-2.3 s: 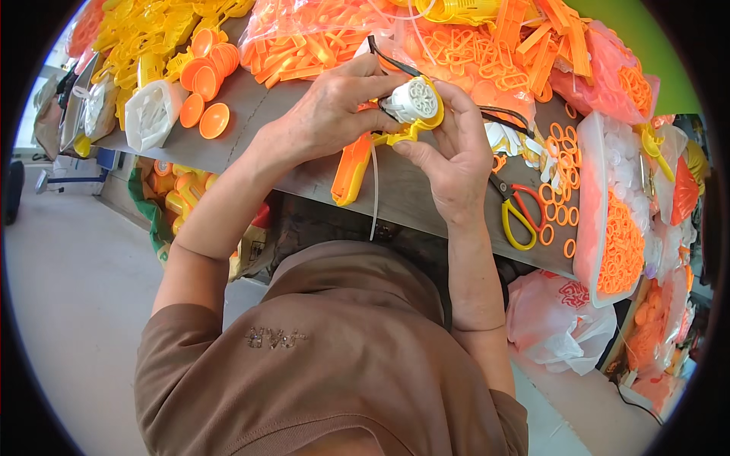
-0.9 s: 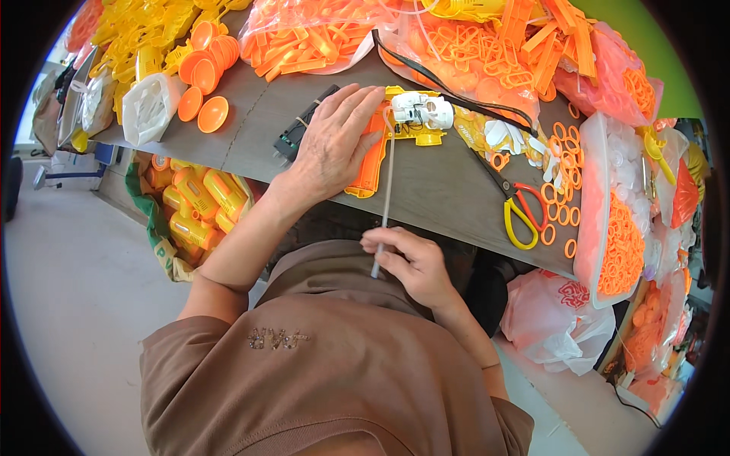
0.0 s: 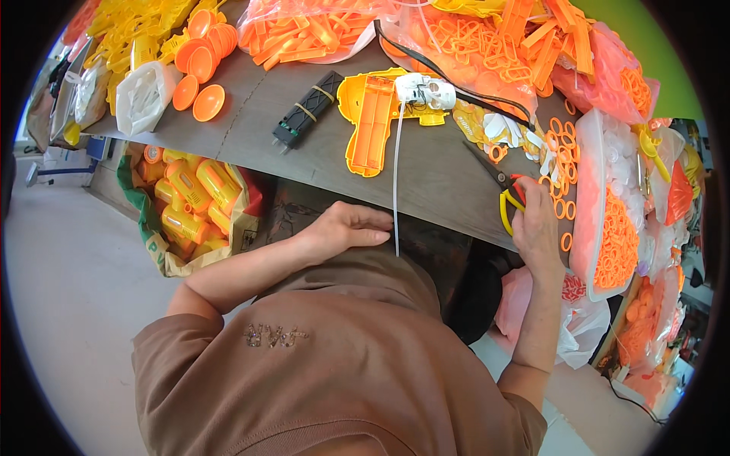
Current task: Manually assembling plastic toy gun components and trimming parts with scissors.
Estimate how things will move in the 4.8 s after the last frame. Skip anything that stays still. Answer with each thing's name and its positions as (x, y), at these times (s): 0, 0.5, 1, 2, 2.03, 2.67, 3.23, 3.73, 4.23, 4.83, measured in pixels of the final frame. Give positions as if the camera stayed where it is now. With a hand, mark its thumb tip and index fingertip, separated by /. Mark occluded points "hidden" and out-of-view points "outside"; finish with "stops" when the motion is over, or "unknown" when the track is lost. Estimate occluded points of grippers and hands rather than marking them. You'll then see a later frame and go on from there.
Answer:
scissors with red and yellow handles: (506, 189) (457, 260) (428, 259) (505, 198) (505, 194) (516, 187) stops
left hand: (384, 238)/(389, 228) (397, 227)/(408, 230) (401, 229)/(409, 234) (140, 95)/(138, 91) (141, 94)/(139, 89) (373, 185)/(388, 166) (426, 184)/(431, 172) (426, 172)/(428, 163) (433, 162)/(434, 155) (430, 152)/(425, 146)
right hand: (526, 211)/(523, 181) (445, 287)/(450, 235) (412, 279)/(419, 239) (512, 214)/(512, 185) (515, 210)/(514, 181) (392, 195)/(403, 188) (452, 185)/(454, 173) (616, 133)/(618, 127) (619, 137)/(626, 137) (479, 148)/(465, 131)

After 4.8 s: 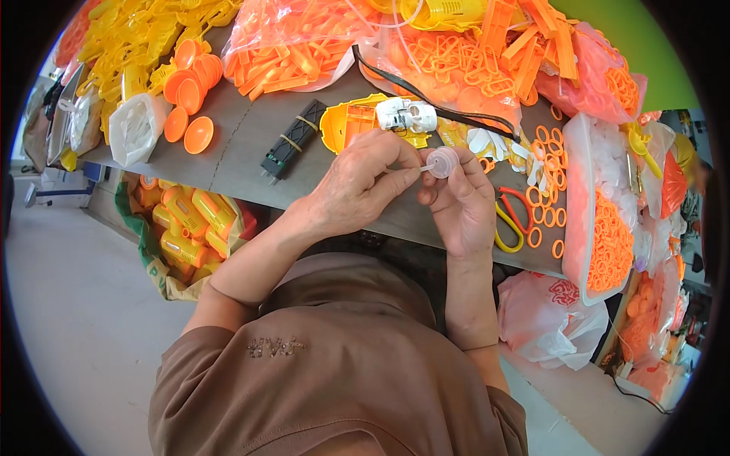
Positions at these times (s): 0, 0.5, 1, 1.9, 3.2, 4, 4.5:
yellow toy gun body with orange grip, white motor and tube: (367, 121) (367, 121) (367, 121) (367, 121) (371, 140) (353, 160) (350, 161)
translucent round plastic cap: (441, 162) (431, 168) (423, 179) (411, 190) (416, 143) (413, 140) (412, 137)
left hand: (413, 177)/(407, 172) (406, 173)/(401, 169) (407, 176)/(405, 174) (409, 206)/(422, 169) (411, 163)/(426, 128) (410, 143)/(421, 131) (413, 136)/(421, 125)
right hand: (461, 169)/(447, 153) (432, 180)/(432, 143) (413, 195)/(431, 157) (421, 209)/(430, 178) (422, 148)/(417, 152) (441, 150)/(432, 133) (433, 158)/(417, 137)

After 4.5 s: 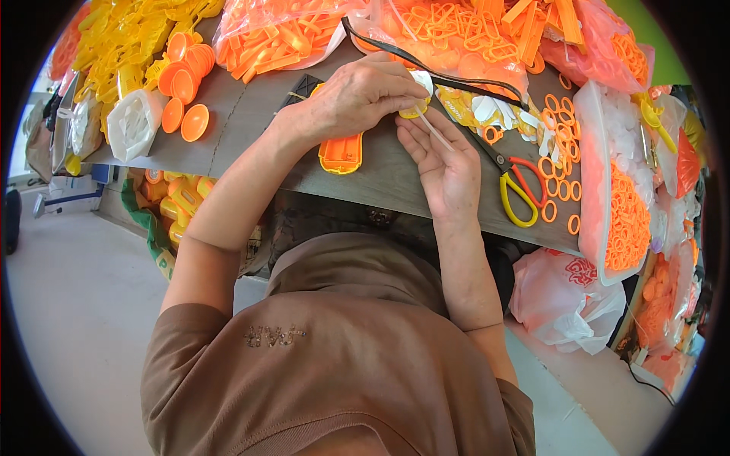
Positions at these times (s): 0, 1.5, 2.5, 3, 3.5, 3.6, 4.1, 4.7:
yellow toy gun body with orange grip, white motor and tube: (348, 135) (385, 114) stops
black battery pack with rubber bands: (299, 95) (299, 95) (299, 95) (299, 95) (299, 95) (299, 95) (294, 107) (310, 78)
translucent round plastic cap: (412, 106) (433, 126) stops
orange ring trigger: (492, 135) (491, 132) (390, 177) (405, 138) stops
left hand: (412, 104)/(421, 93) (386, 161)/(380, 113) (388, 165)/(385, 174) (380, 151)/(383, 110) (382, 151)/(402, 127) (382, 151)/(403, 126) (304, 127)/(277, 85) (289, 80)/(318, 75)
right hand: (436, 127)/(419, 107) (491, 138)/(495, 132) (409, 191)/(412, 179) (409, 155)/(411, 142) (409, 159)/(419, 151) (410, 158)/(419, 151) (405, 182)/(410, 152) (369, 195)/(371, 152)

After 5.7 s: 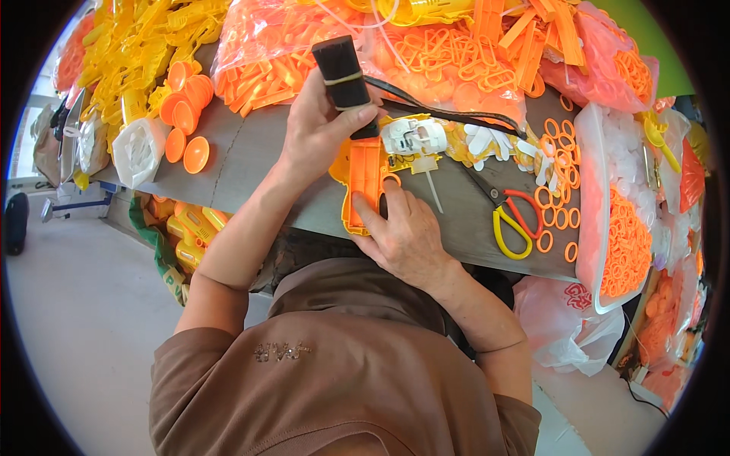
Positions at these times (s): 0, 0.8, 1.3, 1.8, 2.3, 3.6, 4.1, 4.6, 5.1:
black battery pack with rubber bands: (346, 87) (332, 89) (333, 84) (281, 164) (262, 148) stops
yellow vented toy gun cover shell: hidden outside outside outside outside outside outside outside (390, 117)
white motor unit with tube: hidden hidden hidden outside outside outside outside (310, 0) (314, 11)
left hand: (372, 109)/(357, 77) (344, 113)/(333, 83) (340, 105)/(333, 80) (277, 177)/(270, 146) (310, 170)/(304, 136) outside outside (241, 25)/(261, 32) (318, 153)/(285, 98)
right hand: (363, 236)/(360, 198) (341, 221)/(347, 191) (341, 218)/(347, 195) (359, 236)/(372, 191) (411, 124)/(422, 105) (415, 0)/outside (359, 5)/outside (345, 10)/outside (463, 99)/(440, 81)

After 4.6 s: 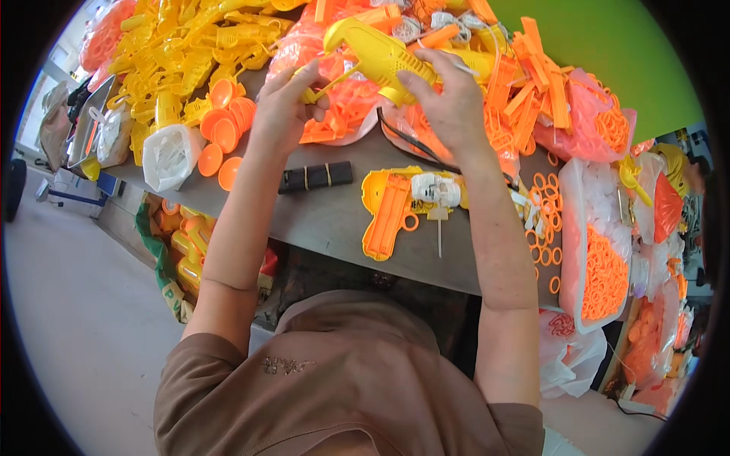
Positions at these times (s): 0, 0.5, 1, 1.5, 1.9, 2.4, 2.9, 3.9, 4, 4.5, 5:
yellow toy gun body with orange grip, white motor and tube: (401, 201) (401, 201) (401, 201) (401, 201) (401, 201) (392, 219) (390, 221) (403, 240) (403, 254) (405, 267) (411, 245)
yellow vented toy gun cover shell: (376, 59) (412, 169) (407, 186) (410, 190) (412, 190) (413, 192) (413, 195) (407, 236) (407, 255) (412, 258) (418, 249)
left hand: (311, 65)/(322, 76) (372, 190)/(345, 141) (393, 207)/(396, 162) (398, 211)/(404, 166) (399, 212)/(404, 168) (399, 213)/(407, 169) (396, 216)/(409, 172) (386, 270)/(401, 199) (385, 291)/(400, 228) (380, 279)/(398, 233) (379, 248)/(388, 180)
right hand: (400, 76)/(418, 50) (478, 160)/(461, 144) (478, 179)/(470, 172) (465, 213)/(459, 208) (460, 212)/(453, 207) (460, 211)/(455, 199) (450, 217)/(452, 199) (441, 262)/(482, 213) (440, 281)/(487, 224) (415, 319)/(456, 222) (408, 290)/(478, 220)

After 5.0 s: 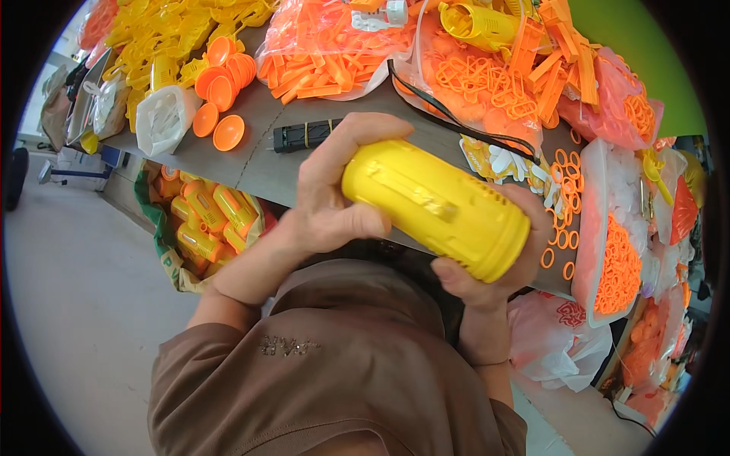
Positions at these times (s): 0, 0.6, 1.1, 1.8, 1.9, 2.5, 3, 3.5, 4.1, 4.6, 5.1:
yellow toy gun body with orange grip, white motor and tube: (424, 211) (436, 182) (350, 166) (368, 192) (359, 187) (346, 222) (347, 192) (356, 170) (368, 159) (360, 168) (365, 190)
orange ring trigger: hidden hidden (380, 165) (399, 197) (392, 190) (380, 215) (368, 179) (381, 154) (393, 141) (391, 152) (391, 181)
yellow vented toy gun cover shell: (431, 217) (437, 183) (331, 143) (356, 169) (342, 163) (317, 211) (327, 169) (337, 150) (347, 140) (344, 146) (346, 166)
orange domed end cap: hidden hidden hidden hidden hidden hidden hidden (511, 139) (472, 185) (450, 189) (443, 226)
left hand: (386, 211)/(400, 132) (434, 221)/(459, 128) (324, 169)/(358, 103) (360, 192)/(379, 127) (345, 191)/(367, 123) (328, 258)/(338, 153) (319, 171)/(349, 132) (336, 155)/(349, 119) (352, 138)/(360, 111) (342, 148)/(362, 120) (345, 177)/(366, 133)
right hand: (418, 264)/(503, 188) (416, 214)/(475, 126) (414, 258)/(439, 181) (411, 196)/(403, 181) (443, 210)/(427, 172) (444, 262)/(421, 205) (420, 233)/(406, 201) (507, 145)/(512, 142) (490, 197)/(471, 181) (458, 199)/(444, 180) (447, 235)/(437, 211)

